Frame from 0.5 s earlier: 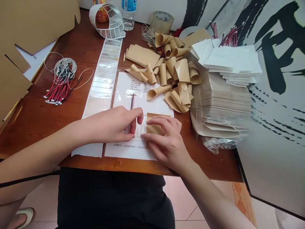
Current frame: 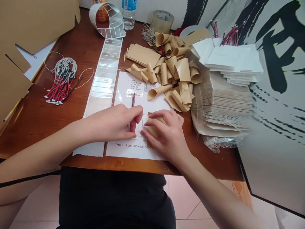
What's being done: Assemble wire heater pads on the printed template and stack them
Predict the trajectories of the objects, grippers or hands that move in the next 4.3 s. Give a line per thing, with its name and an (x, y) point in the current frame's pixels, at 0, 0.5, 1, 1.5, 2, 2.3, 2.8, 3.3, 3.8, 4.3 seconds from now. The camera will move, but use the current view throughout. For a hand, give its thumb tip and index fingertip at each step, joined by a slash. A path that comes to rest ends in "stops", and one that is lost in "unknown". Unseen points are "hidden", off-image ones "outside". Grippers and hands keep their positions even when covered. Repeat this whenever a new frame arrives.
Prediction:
left hand: (132, 133)/(134, 126) (131, 133)/(135, 124) (131, 132)/(138, 121) (132, 132)/(140, 120) (132, 133)/(141, 119) (132, 133)/(142, 119) (132, 133)/(141, 120) (132, 131)/(142, 120) (134, 127)/(146, 118) (135, 126)/(147, 117)
right hand: (143, 128)/(146, 127) (143, 130)/(146, 133) (142, 132)/(148, 135) (146, 130)/(147, 132) (150, 135)/(148, 146) (149, 135)/(147, 145) (147, 137)/(145, 143) (145, 138)/(143, 143) stops

